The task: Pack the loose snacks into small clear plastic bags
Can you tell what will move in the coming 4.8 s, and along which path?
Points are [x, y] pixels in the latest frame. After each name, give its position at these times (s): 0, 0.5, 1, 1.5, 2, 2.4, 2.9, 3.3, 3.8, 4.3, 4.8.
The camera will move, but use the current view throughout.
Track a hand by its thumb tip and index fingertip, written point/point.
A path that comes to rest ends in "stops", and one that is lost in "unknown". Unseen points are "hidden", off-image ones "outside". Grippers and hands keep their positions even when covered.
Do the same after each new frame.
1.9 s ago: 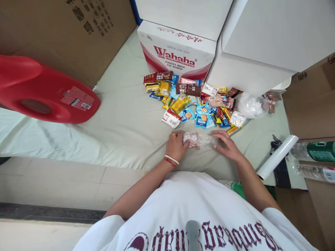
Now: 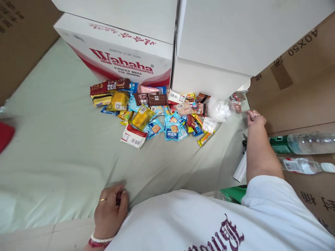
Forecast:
clear plastic bag filled with snacks: [252, 114] [240, 106] [244, 107] stops
empty small clear plastic bag: [209, 125] [209, 125] [209, 125] [207, 124] [207, 122] [177, 160] [179, 158] [175, 159] [162, 168] [171, 164] [156, 165]
left hand: [124, 191]/[123, 187] [123, 190]/[125, 184] [123, 190]/[126, 185] [120, 190]/[124, 185] [121, 191]/[124, 189] [176, 182]/[171, 168] [175, 175]/[171, 171] [172, 170]/[172, 172] [147, 168]/[146, 166] [137, 167]/[134, 171] [137, 155]/[139, 164]
right hand: [250, 102]/[250, 101] [246, 103]/[250, 102] [236, 114]/[230, 111] [214, 132]/[212, 129] [212, 129]/[211, 128] [177, 171]/[182, 167] [177, 165]/[182, 163] [172, 171]/[175, 166] [181, 163]/[184, 162] [196, 162]/[198, 159] [159, 173]/[157, 173]

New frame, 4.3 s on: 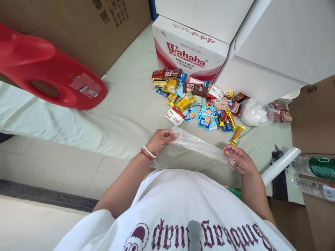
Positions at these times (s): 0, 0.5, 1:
empty small clear plastic bag: [201, 146] [188, 142] [187, 136]
left hand: [180, 135]/[173, 140] [181, 127]/[177, 137] [176, 130]/[173, 130]
right hand: [224, 150]/[224, 150] [190, 149]/[188, 149] [193, 143]/[191, 144]

